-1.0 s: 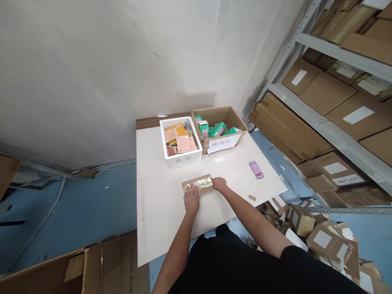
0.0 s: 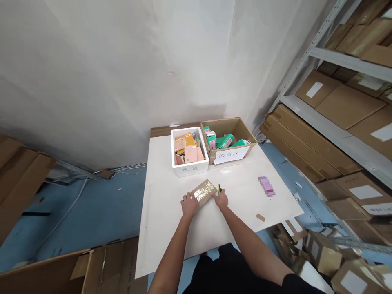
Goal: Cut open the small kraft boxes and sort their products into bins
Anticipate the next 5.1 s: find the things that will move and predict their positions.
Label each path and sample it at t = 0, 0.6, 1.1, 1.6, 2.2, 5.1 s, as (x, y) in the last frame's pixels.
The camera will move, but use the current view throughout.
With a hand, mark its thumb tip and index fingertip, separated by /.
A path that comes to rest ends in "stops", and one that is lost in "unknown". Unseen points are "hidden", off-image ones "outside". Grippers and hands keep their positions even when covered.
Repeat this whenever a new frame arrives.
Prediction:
small taped kraft box: (202, 194) (214, 194) (215, 193) (216, 192) (217, 193) (225, 201)
yellow and black utility knife: (219, 190) (230, 192) (237, 189) (234, 188) (252, 197) (252, 194)
left hand: (196, 198)/(194, 193) (212, 203)/(215, 188) (217, 202)/(215, 194) (217, 201)/(215, 193) (214, 197)/(207, 189) (218, 202)/(216, 206)
right hand: (212, 192)/(219, 192) (223, 197)/(229, 193) (232, 185)/(233, 186) (234, 195)/(232, 191) (250, 191)/(250, 189) (229, 196)/(228, 184)

